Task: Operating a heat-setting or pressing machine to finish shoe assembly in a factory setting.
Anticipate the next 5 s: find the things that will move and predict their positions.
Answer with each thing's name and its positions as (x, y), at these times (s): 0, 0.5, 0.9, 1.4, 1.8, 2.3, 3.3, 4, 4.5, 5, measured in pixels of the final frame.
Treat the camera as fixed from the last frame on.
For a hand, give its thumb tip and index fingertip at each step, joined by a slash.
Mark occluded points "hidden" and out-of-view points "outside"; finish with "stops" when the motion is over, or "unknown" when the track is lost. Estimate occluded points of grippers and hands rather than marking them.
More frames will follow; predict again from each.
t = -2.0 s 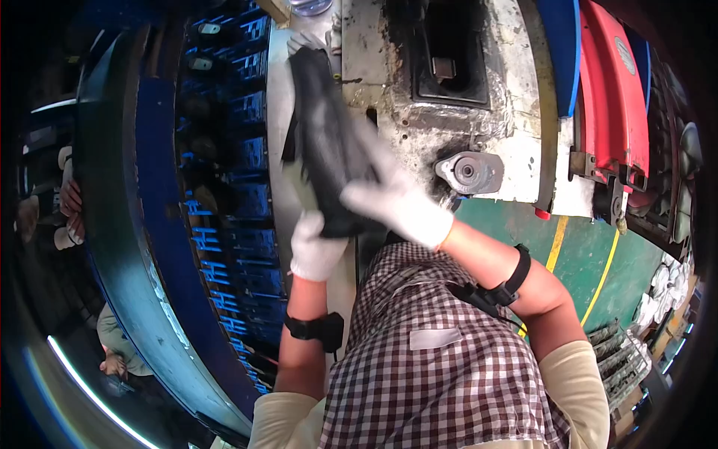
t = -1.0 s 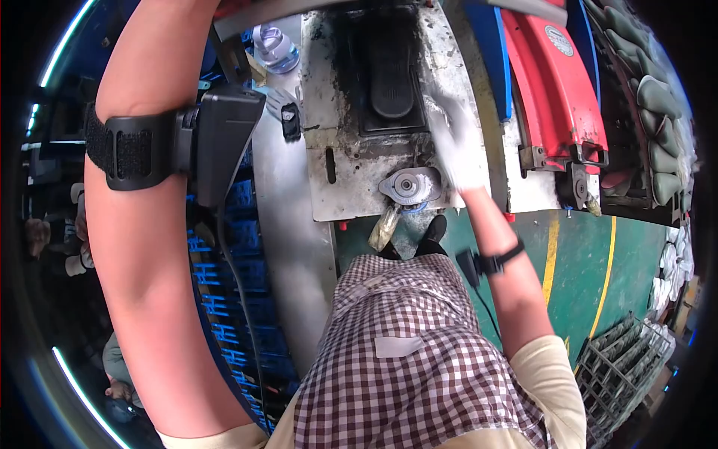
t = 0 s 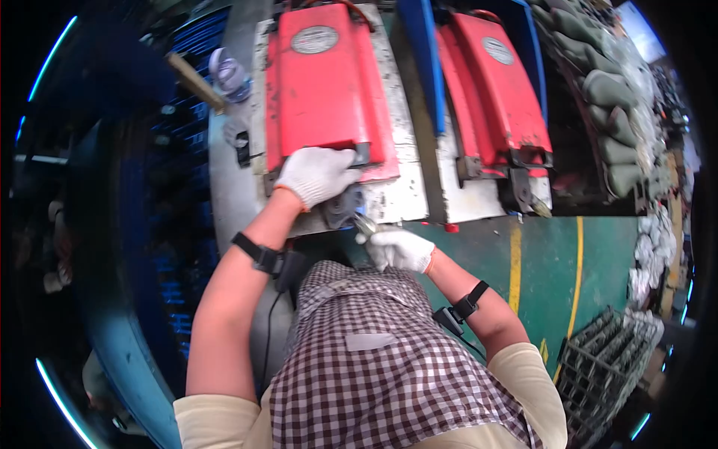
red press lid: (496, 95) (496, 95) (496, 95) (515, 52) (517, 30) stops
press locking lever with taped handle: (540, 208) (542, 213) (505, 225) stops
black shoe on green last: hidden hidden hidden (482, 113) (487, 129) (356, 170) (244, 240) (173, 276) (179, 271) (179, 271)
black shoe on green last: hidden hidden hidden hidden hidden hidden hidden hidden (201, 333) (236, 303)
left hand: (355, 173)/(337, 168) (440, 162)/(444, 152) (480, 194)/(498, 179) (559, 94)/(580, 84) (530, 70)/(541, 22) (294, 142)/(272, 116) (226, 258)/(245, 230) (176, 278)/(165, 282) (188, 327)/(198, 321) (243, 330)/(243, 305)
right hand: (371, 234)/(360, 239) (539, 196)/(540, 194) (506, 233)/(514, 221) (473, 127)/(490, 103) (520, 142)/(506, 130) (430, 163)/(387, 165) (275, 232)/(269, 222) (363, 201)/(351, 186) (371, 194)/(359, 180) (356, 199)/(346, 184)

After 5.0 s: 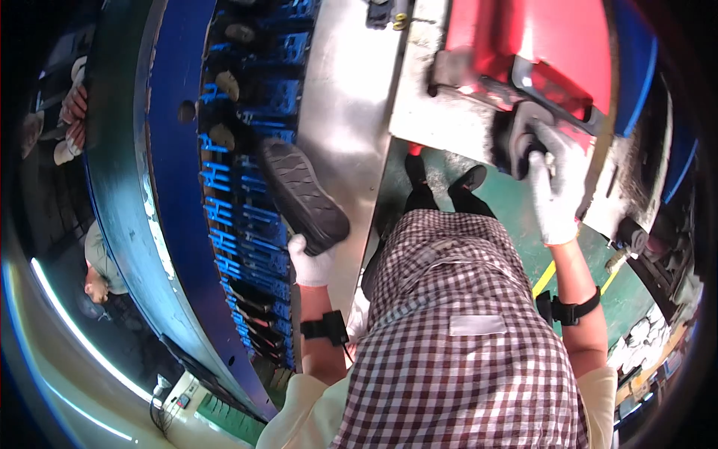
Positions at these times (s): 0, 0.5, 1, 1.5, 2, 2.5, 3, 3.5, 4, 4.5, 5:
red press lid: hidden hidden hidden hidden (648, 113) (654, 122) (672, 140) stops
press locking lever with taped handle: (553, 197) (553, 197) (553, 197) (553, 197) (553, 197) (553, 197) (553, 197) (521, 167) (527, 171) (529, 158) (517, 152)
press locking lever with taped handle: (616, 259) (616, 259) (616, 259) (616, 259) (610, 260) (628, 261) (637, 265) stops
black shoe on green last: (301, 196) (644, 152) (655, 148) (659, 164) hidden hidden hidden hidden hidden hidden hidden
left hand: (301, 238)/(307, 198) (600, 204)/(602, 97) unknown
right hand: (540, 153)/(539, 128) (631, 215)/(648, 162) (644, 152)/(665, 136) (662, 188)/(673, 190) (605, 260)/(594, 246) (634, 278)/(631, 264) (606, 220)/(605, 208) (498, 169)/(507, 154) (502, 170)/(507, 148) (504, 160)/(505, 140) (495, 157)/(497, 137)

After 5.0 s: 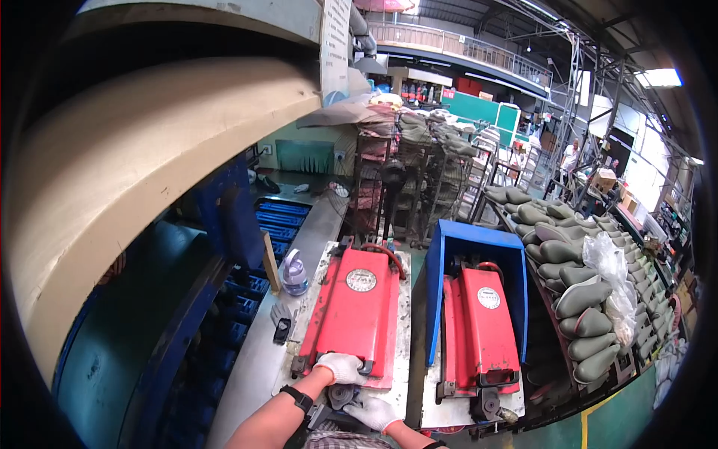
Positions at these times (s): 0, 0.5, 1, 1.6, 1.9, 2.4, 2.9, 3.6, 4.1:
red press lid: (353, 314) (353, 314) (353, 314) (353, 314) (353, 314) (353, 314) (353, 314) (358, 306) (389, 271)
press locking lever with taped handle: (359, 402) (358, 403) (357, 402) (356, 403) (356, 403) (360, 416) (340, 416) (328, 412) (319, 410)
left hand: (366, 383)/(356, 371) (373, 381)/(355, 372) (372, 382)/(355, 372) (373, 383)/(354, 372) (372, 383)/(355, 372) (374, 382)/(355, 372) (373, 382)/(357, 373) (373, 367)/(360, 357) (364, 269)/(369, 241)
right hand: (347, 408)/(353, 401) (347, 406)/(356, 403) (347, 407)/(355, 403) (347, 407)/(353, 404) (348, 407)/(355, 404) (349, 403)/(353, 412) (327, 422)/(333, 437) (320, 419)/(330, 430) (349, 340)/(367, 324)

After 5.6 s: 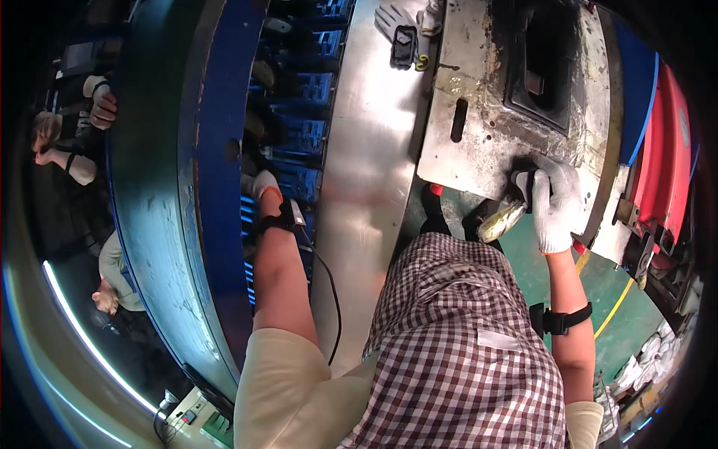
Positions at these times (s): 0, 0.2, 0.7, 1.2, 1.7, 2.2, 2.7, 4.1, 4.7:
red press lid: hidden hidden hidden hidden hidden hidden (584, 53) (557, 49) (557, 49)
press locking lever with taped handle: (643, 289) (643, 289) (643, 289) (643, 289) (643, 289) (643, 289) (643, 289) (640, 281) (615, 284)
black shoe on green last: (254, 159) (275, 155) (275, 155) (275, 155) hidden hidden hidden hidden hidden
black shoe on green last: hidden hidden (265, 239) (363, 171) (557, 50) (550, 55) hidden hidden hidden
left hand: (253, 164)/(248, 171) (267, 192)/(271, 209) (273, 243)/(279, 240) (350, 234)/(366, 200) unknown
right hand: (540, 172)/(538, 159) (548, 178)/(547, 165) (539, 176)/(541, 164) (478, 219)/(490, 158) (541, 58)/(572, 35) (535, 66)/(565, 50) (535, 242)/(526, 230) (644, 260)/(643, 259) (609, 284)/(615, 278)

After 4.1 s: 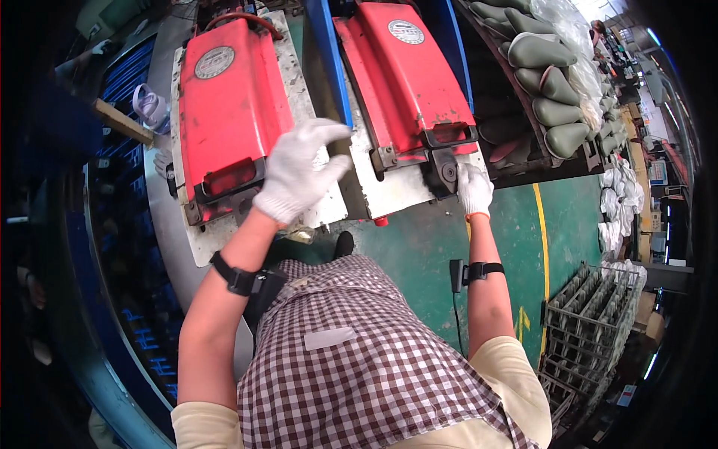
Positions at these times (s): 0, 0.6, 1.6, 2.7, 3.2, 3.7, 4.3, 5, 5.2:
red press lid: (406, 81) (404, 79) (438, 3) stops
press locking lever with taped handle: (471, 182) (439, 210) stops
black shoe on green last: hidden hidden (423, 120) (207, 221) (184, 323) (148, 327) (140, 310) (146, 320) (144, 319)
left hand: (337, 160)/(341, 133) (430, 167)/(448, 148) (358, 40)/(342, 15) (166, 262)/(195, 196) (190, 320)/(189, 318) (158, 326)/(163, 334) (163, 307)/(139, 318) (164, 319)/(153, 335) (160, 315)/(157, 334)
right hand: (462, 164)/(466, 163) (436, 215)/(445, 205) (442, 128)/(422, 130) (279, 189)/(256, 209) (261, 227)/(248, 211) (267, 227)/(253, 213) stops

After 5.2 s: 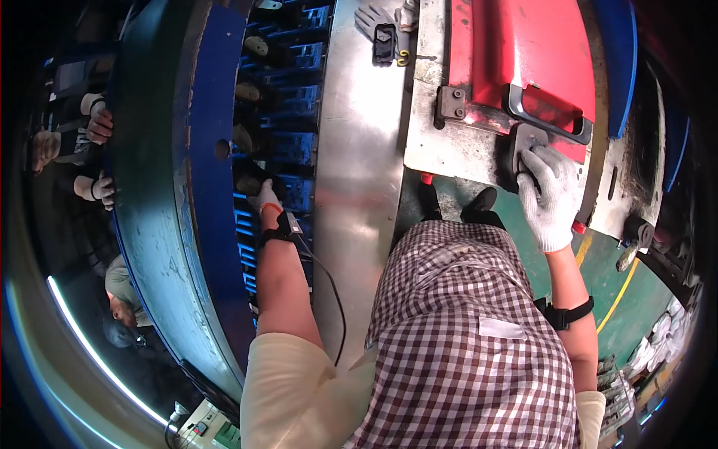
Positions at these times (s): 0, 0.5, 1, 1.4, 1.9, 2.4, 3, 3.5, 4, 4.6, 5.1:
red press lid: hidden hidden hidden hidden hidden hidden hidden hidden hidden (628, 90) (595, 87)
black shoe on green last: hidden hidden hidden hidden hidden (253, 243) (528, 126) (657, 147) (647, 134) hidden hidden
left hand: (270, 178)/(251, 196) (268, 167)/(258, 185) (264, 171)/(242, 182) (310, 196)/(295, 197) (249, 239)/(256, 249) (251, 249)/(257, 239) (519, 237)/(499, 156) unknown
right hand: (528, 176)/(529, 155) (528, 175)/(529, 154) (526, 178)/(529, 155) (526, 177)/(527, 155) (534, 178)/(533, 155) (526, 180)/(527, 155) (540, 253)/(563, 149) (651, 150)/(664, 137) (637, 141)/(652, 123) (636, 247)/(635, 242) (627, 261)/(617, 249)

